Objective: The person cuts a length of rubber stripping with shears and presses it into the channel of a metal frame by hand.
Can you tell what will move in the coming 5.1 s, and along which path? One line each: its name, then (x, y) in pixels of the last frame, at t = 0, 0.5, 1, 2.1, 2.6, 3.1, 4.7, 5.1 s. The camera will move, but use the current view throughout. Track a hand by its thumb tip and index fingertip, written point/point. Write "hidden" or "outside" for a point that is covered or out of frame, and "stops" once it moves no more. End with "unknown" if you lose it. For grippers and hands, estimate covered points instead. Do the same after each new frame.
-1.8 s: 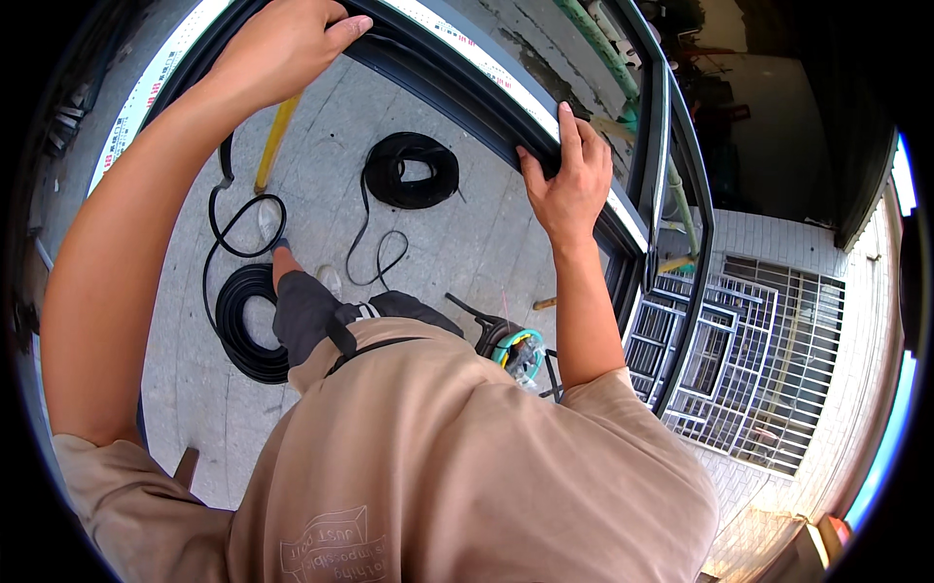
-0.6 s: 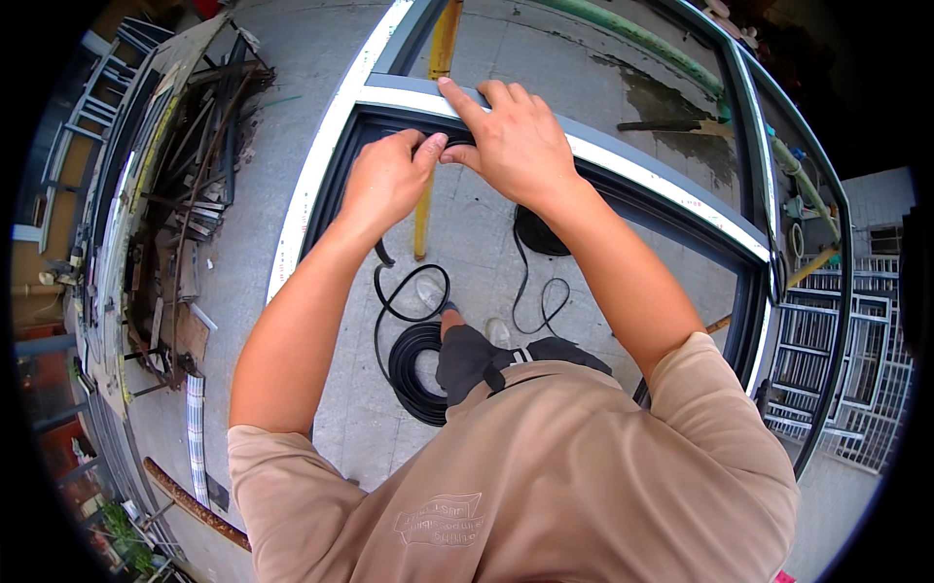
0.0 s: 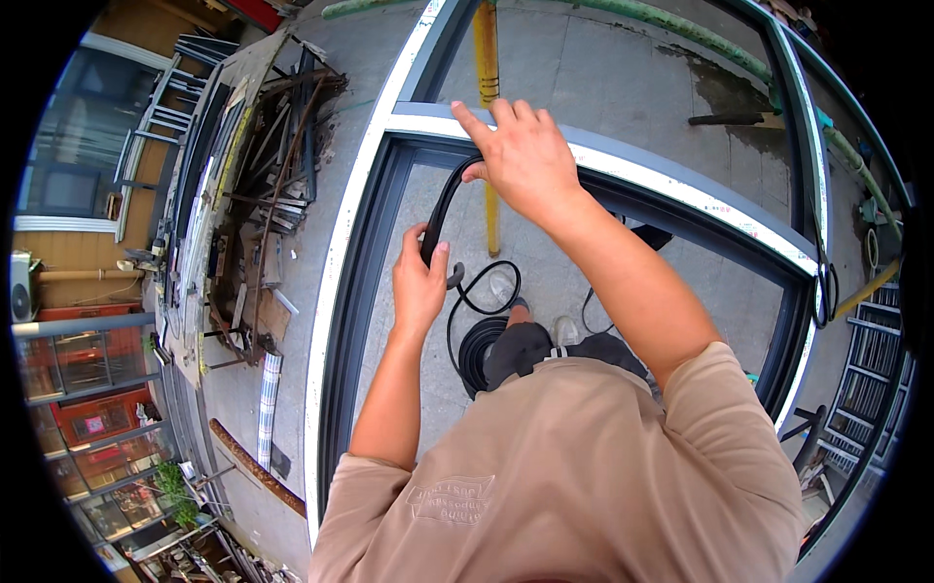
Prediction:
black rubber strip: (435, 226) (401, 193) (414, 178) (426, 156) (427, 151) (430, 152) (442, 229) (415, 163)
left hand: (444, 241)/(426, 228) (402, 209)/(388, 220) (416, 208)/(399, 205) (430, 188)/(407, 154) (431, 182)/(410, 152) (429, 164)/(416, 148) (419, 147)/(435, 158) (416, 175)/(426, 178)
right hand: (472, 172)/(461, 105) (469, 160)/(463, 103) (483, 160)/(474, 99) (510, 150)/(480, 97) (537, 156)/(506, 101) (456, 143)/(438, 89) (440, 145)/(436, 88) (437, 146)/(432, 90)

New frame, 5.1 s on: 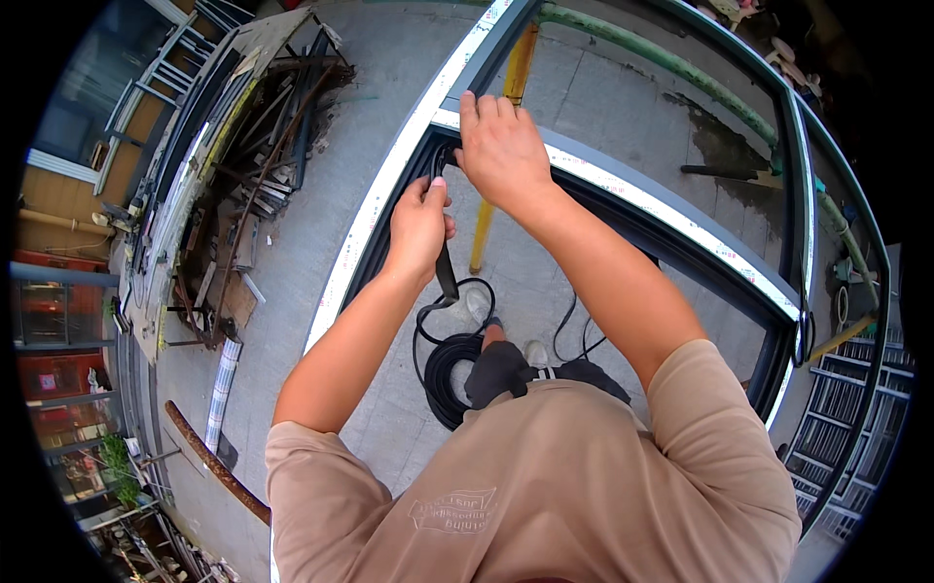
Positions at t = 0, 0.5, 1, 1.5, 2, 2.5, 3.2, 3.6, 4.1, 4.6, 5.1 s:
large black shears: (806, 326) (806, 326) (806, 326) (806, 326) (806, 326) (806, 326) (798, 335) (803, 318) (724, 217) (576, 257) (540, 285)
black rubber strip: (438, 165) (432, 167) (424, 160) (419, 155) (415, 148) (400, 166) (418, 150) (426, 151) (425, 152) (429, 160) (431, 168)
left hand: (438, 177)/(443, 182) (426, 189)/(415, 174) (426, 173)/(409, 162) (417, 161)/(401, 161) (418, 153)/(408, 157) (393, 153)/(379, 151) (417, 155)/(411, 157) (427, 156)/(420, 158) (428, 162)/(422, 160) (424, 176)/(416, 164) (426, 183)/(418, 178)
right hand: (463, 153)/(471, 96) (457, 161)/(466, 103) (661, 174)/(671, 133) (803, 295)/(806, 281) (810, 337)/(806, 330) (816, 347)/(824, 340) (797, 346)/(805, 339) (795, 339)/(806, 328) (715, 251)/(730, 233) (591, 306)/(601, 279) (561, 325)/(569, 302)

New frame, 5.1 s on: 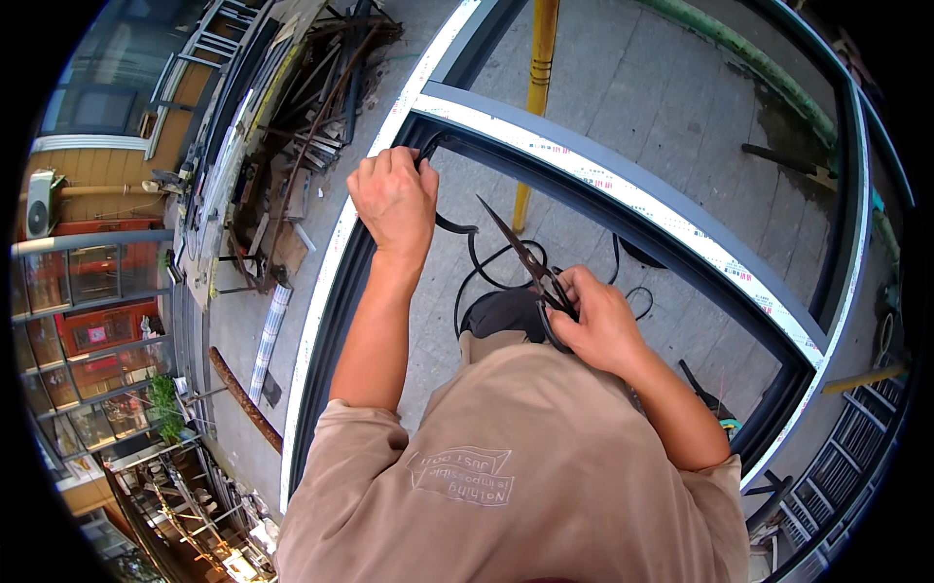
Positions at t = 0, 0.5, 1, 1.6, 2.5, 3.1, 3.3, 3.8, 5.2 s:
large black shears: (536, 270) (513, 255) (528, 274) (538, 294) (552, 304) (538, 288) (523, 294) (508, 291) (508, 287)
black rubber strip: (428, 149) (437, 162) (441, 166) (418, 139) (423, 133) (437, 182) (444, 197) (455, 207) (459, 212)
left hand: (423, 163)/(414, 159) (440, 184)/(430, 183) (453, 175)/(449, 170) (425, 142)/(423, 161) (431, 132)/(425, 151) (438, 199)/(433, 203) (446, 216)/(440, 214) (455, 227)/(447, 211) (465, 235)/(452, 203)
right hand: (549, 316)/(563, 292) (527, 292)/(538, 279) (544, 317)/(558, 302) (552, 334)/(565, 316) (564, 343)/(576, 323) (547, 327)/(554, 308) (521, 329)/(540, 312) (500, 328)/(534, 315) (504, 319)/(540, 317)

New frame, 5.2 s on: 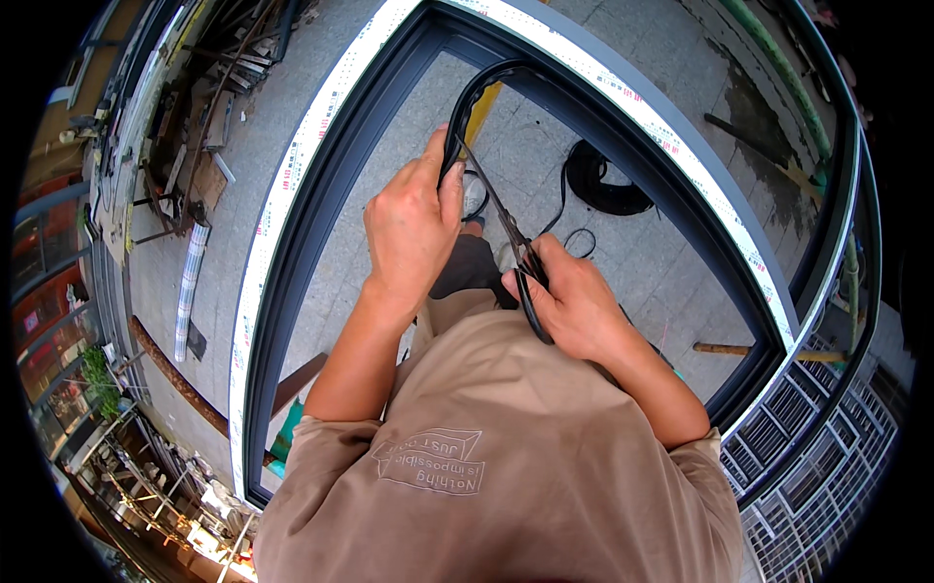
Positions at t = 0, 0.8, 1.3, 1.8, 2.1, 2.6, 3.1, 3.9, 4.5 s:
large black shears: (517, 240) (515, 236) (549, 243) (577, 212) (576, 173) (558, 152) (556, 150) (553, 160) (561, 171)
black rubber strip: (452, 138) (450, 140) (424, 131) (443, 132) (458, 137) (466, 138) stops
left hand: (458, 169)/(444, 127) (455, 166)/(446, 131) (439, 149)/(429, 111) (420, 162)/(435, 122) (427, 167)/(444, 127) (423, 172)/(452, 129) stops
right hand: (504, 277)/(539, 274) (503, 277)/(539, 265) (542, 279)/(562, 279) (591, 232)/(618, 266) (601, 200)/(650, 234) (603, 183)/(642, 204) (605, 174)/(650, 201) (596, 190)/(646, 216) (596, 209)/(637, 231)

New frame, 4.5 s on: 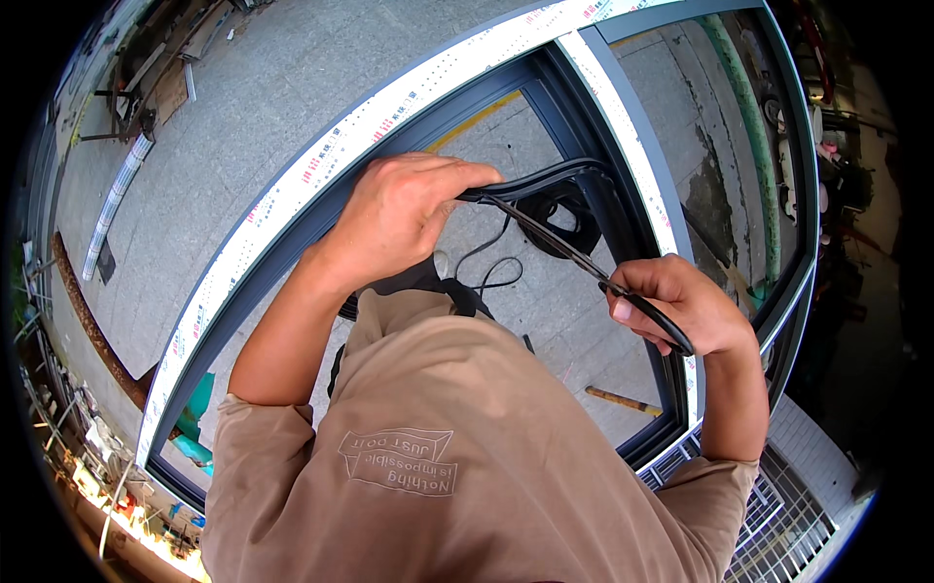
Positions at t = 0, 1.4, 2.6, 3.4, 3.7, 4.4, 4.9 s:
large black shears: (591, 268) (617, 133) (714, 404) (727, 423) (727, 423) hidden hidden
black rubber strip: (502, 189) (485, 178) (424, 97) (489, 88) (513, 89) (525, 91) (528, 86)
left hand: (444, 201)/(492, 176) (463, 203)/(486, 174) (402, 126)/(413, 96) (485, 109)/(481, 76) (498, 111)/(495, 82) (500, 111)/(500, 82) (508, 102)/(509, 74)
right hand: (601, 304)/(618, 324) (531, 135)/(571, 124) (700, 402)/(702, 408) (597, 171)/(669, 96) (547, 135)/(613, 56) (565, 142)/(612, 58) (568, 141)/(613, 59)

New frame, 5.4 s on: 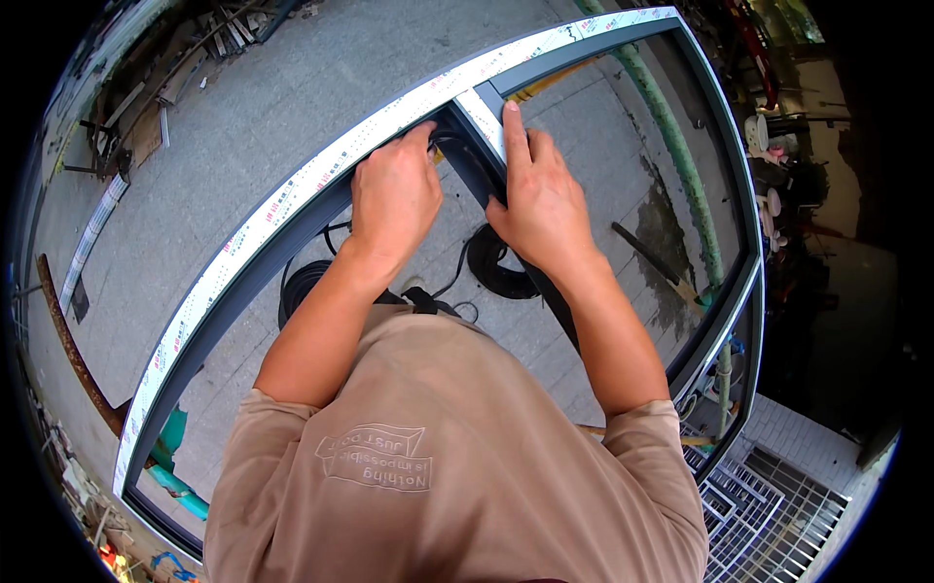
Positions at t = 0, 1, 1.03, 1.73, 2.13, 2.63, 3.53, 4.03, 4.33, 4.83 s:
black rubber strip: (444, 136) (420, 142) (420, 140) (425, 132) (430, 129) (434, 123) (429, 132) (429, 128) (430, 130) (433, 120)
left hand: (428, 153)/(428, 128) (416, 167)/(396, 161) (417, 162)/(397, 153) (423, 151)/(409, 143) (429, 152)/(415, 146) (433, 149)/(419, 138) (430, 151)/(420, 138) (431, 147)/(418, 130) stops
right hand: (502, 198)/(519, 111) (453, 153)/(493, 76) (453, 152)/(492, 76) (450, 139)/(497, 68) (448, 136)/(496, 71) (454, 135)/(497, 72) (447, 131)/(499, 71) (466, 136)/(497, 71) (475, 144)/(496, 72) (484, 176)/(520, 101)

